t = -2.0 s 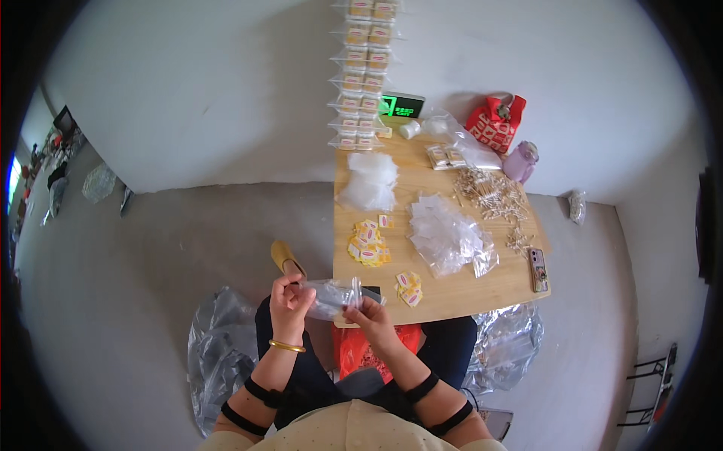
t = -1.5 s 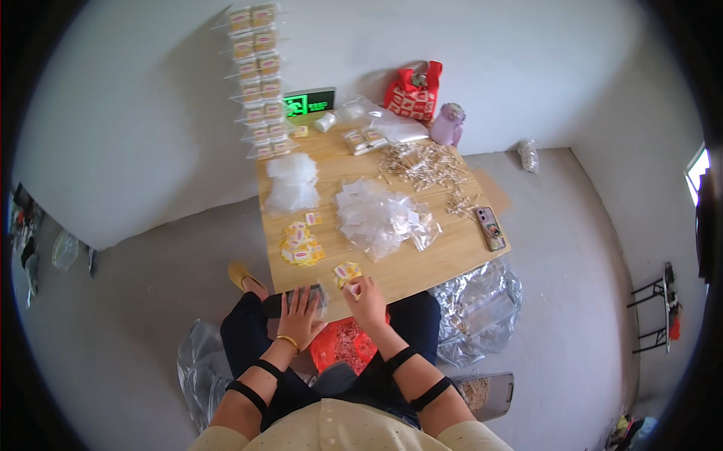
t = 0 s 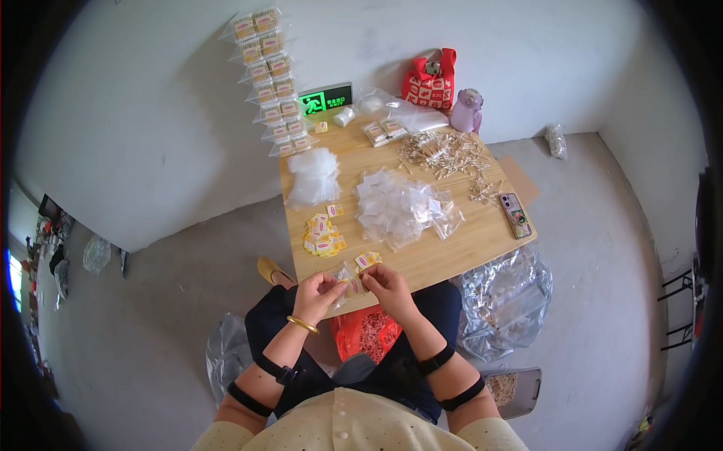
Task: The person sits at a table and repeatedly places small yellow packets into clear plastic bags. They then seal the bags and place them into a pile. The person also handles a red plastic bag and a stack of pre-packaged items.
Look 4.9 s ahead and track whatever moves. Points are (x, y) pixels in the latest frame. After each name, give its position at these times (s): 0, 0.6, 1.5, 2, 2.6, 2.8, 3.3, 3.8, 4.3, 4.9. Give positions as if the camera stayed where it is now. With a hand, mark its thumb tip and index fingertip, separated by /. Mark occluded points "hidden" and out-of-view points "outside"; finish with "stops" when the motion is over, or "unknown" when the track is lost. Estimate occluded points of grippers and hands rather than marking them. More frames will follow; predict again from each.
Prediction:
small yellow label packet: (355, 286) (377, 267) hidden hidden hidden hidden hidden hidden hidden hidden
small clear plastic bag: hidden hidden hidden hidden (367, 237) (354, 254) (331, 265) (324, 270) (322, 270) (345, 266)
left hand: (344, 286)/(339, 284) (324, 294)/(320, 282) (352, 303)/(341, 272) (351, 306)/(339, 277) (362, 272)/(345, 234) (361, 263)/(357, 252) (327, 258)/(328, 257) (331, 277)/(335, 278) (331, 275)/(333, 276) (342, 283)/(336, 281)
right hand: (363, 276)/(362, 278) (390, 256)/(396, 252) (374, 285)/(377, 262) (349, 259)/(345, 245) (378, 259)/(371, 241) (377, 261)/(366, 247) (354, 275)/(351, 273) (354, 275)/(354, 272) (350, 279)/(350, 276) (345, 282)/(349, 279)

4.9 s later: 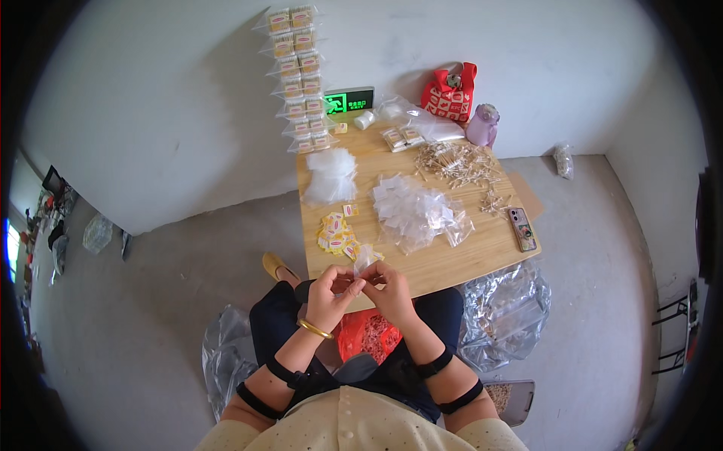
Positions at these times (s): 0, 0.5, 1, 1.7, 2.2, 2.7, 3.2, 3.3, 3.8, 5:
small clear plastic bag: (361, 264) (355, 276) (367, 252) (359, 248) (353, 244) (338, 248) (324, 270) (330, 275) (352, 279) (358, 283)
small yellow label packet: hidden hidden (363, 252) (344, 248) (333, 243) (325, 247) (372, 266) (373, 267) (373, 267) hidden
left hand: (358, 280)/(351, 278) (351, 283)/(345, 281) (341, 264)/(329, 239) (352, 240)/(348, 241) (347, 239)/(341, 241) (332, 246)/(332, 247) (313, 268)/(317, 271) (322, 276)/(321, 277) (360, 302)/(350, 267) (373, 267)/(374, 259)
right hand: (360, 279)/(364, 276) (366, 275)/(376, 273) (385, 260)/(381, 250) (376, 257)/(370, 247) (362, 255)/(355, 247) (353, 254)/(348, 252) (383, 261)/(385, 260) (386, 259)/(389, 257) (374, 279)/(379, 261) (387, 253)/(385, 246)

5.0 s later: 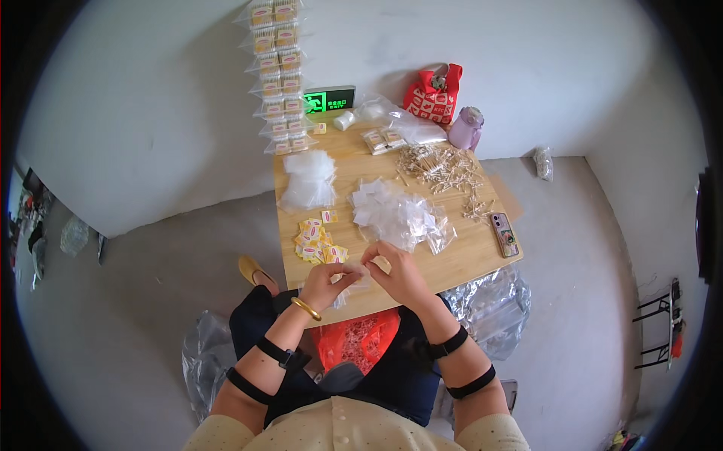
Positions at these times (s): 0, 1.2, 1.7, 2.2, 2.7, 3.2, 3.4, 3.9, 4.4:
small clear plastic bag: (354, 271) (317, 269) (318, 268) (325, 266) (316, 264) (291, 274) (295, 286) (326, 291) (332, 292)
small yellow label packet: hidden (327, 272) (325, 270) (329, 269) (323, 270) (352, 272) (347, 266) stops
left hand: (357, 279)/(358, 270) (315, 267)/(321, 266) (322, 272)/(326, 272) (328, 273)/(330, 269) (329, 276)/(325, 268) (296, 276)/(296, 278) (299, 287)/(299, 289) (343, 318)/(328, 290) (357, 282)/(336, 239)
right hand: (373, 266)/(371, 260) (347, 276)/(345, 270) (350, 276)/(346, 276) (354, 274)/(353, 271) (347, 279)/(343, 276) (361, 270)/(361, 271) (366, 262)/(368, 260) (378, 261)/(375, 248) (381, 254)/(375, 250)

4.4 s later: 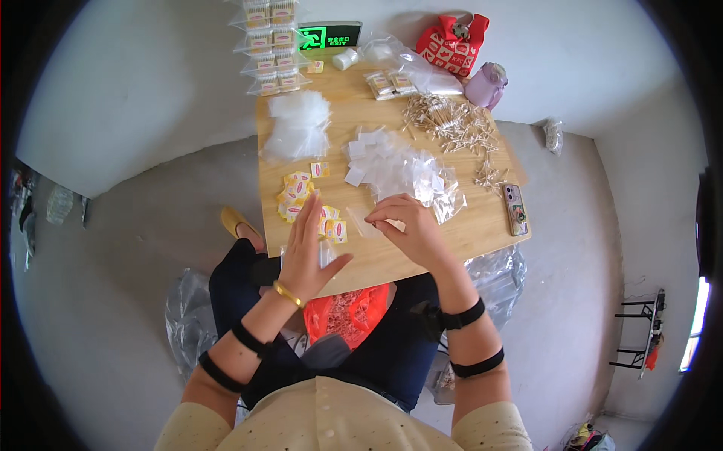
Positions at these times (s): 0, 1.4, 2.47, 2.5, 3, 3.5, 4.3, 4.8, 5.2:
small clear plastic bag: (365, 220) (305, 239) (312, 261) (314, 261) (313, 260) (314, 264) (314, 264) hidden hidden
small clear plastic bag: hidden hidden hidden hidden hidden (364, 183) (339, 233) (330, 254) (326, 280)
left hand: (348, 257)/(324, 204) (313, 235)/(302, 220) (278, 268)/(272, 257) (294, 272)/(286, 253) (328, 288)/(319, 254) (327, 291)/(317, 256) (321, 233)/(311, 213) (337, 264)/(326, 226) (334, 279)/(331, 234)
right hand: (380, 225)/(372, 219) (330, 243)/(327, 238) (321, 261)/(326, 259) (324, 261)/(329, 257) (358, 205)/(356, 185) (356, 206)/(349, 190) (376, 251)/(360, 228) (369, 255)/(368, 241) (352, 267)/(351, 260)

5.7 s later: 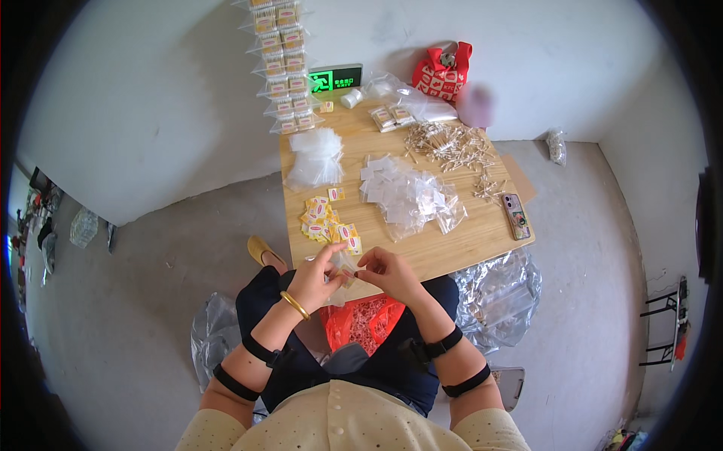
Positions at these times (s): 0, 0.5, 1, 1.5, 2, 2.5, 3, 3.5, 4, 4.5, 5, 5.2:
small clear plastic bag: (341, 280) (342, 282) (343, 289) (342, 290) (338, 288) (333, 267) (335, 276) (335, 277) (335, 277) (335, 277) (335, 277) hidden
small clear plastic bag: hidden hidden hidden hidden hidden (403, 227) (406, 228) (334, 241) (325, 246) (325, 250) (312, 261) (328, 269)
small yellow label packet: hidden hidden hidden hidden hidden hidden hidden (337, 246) (334, 251) (345, 255) (354, 238) (354, 239)
left hand: (348, 278)/(346, 245) (348, 282)/(346, 252) (350, 285)/(345, 258) (348, 287)/(348, 257) (337, 289)/(339, 261) (325, 274)/(324, 252) (343, 295)/(336, 263) (334, 246)/(338, 244) (326, 248)/(323, 245) (322, 252)/(320, 251) (311, 267)/(300, 258) (325, 282)/(309, 254)
right hand: (359, 275)/(364, 268) (361, 276)/(363, 269) (365, 283)/(365, 274) (364, 287)/(359, 279) (352, 282)/(358, 286) (392, 232)/(407, 226) (399, 235)/(402, 241) (367, 241)/(367, 241) (349, 256)/(348, 255) (356, 254)/(354, 258) (366, 239)/(370, 235) (376, 235)/(380, 223)

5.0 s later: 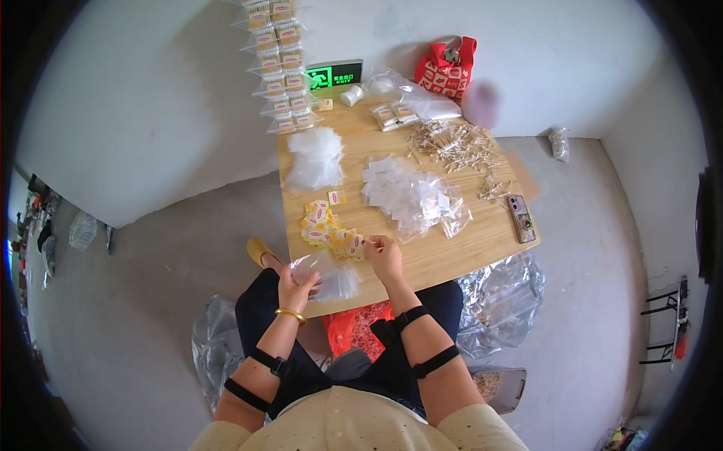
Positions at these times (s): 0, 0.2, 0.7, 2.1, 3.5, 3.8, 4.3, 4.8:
small clear plastic bag: (313, 268) (329, 276) (333, 280) hidden (335, 297) stops
small clear plastic bag: hidden hidden (383, 198) (338, 273) (336, 270) (329, 268) (322, 267) (328, 266)
small yellow label packet: hidden hidden hidden (342, 281) (341, 271) (331, 265) hidden hidden
left hand: (312, 275)/(300, 265) (326, 290)/(310, 261) (345, 302)/(344, 273) (354, 289)/(352, 274) (331, 280)/(329, 280) (328, 272)/(330, 266) (337, 274)/(309, 259) (329, 277)/(317, 276)
right hand: (369, 243)/(373, 240) (379, 240)/(383, 227) (377, 221)/(375, 202) (351, 273)/(359, 275) (359, 268)/(361, 268) (349, 275)/(357, 275) (345, 279)/(360, 278) (348, 273)/(361, 274)

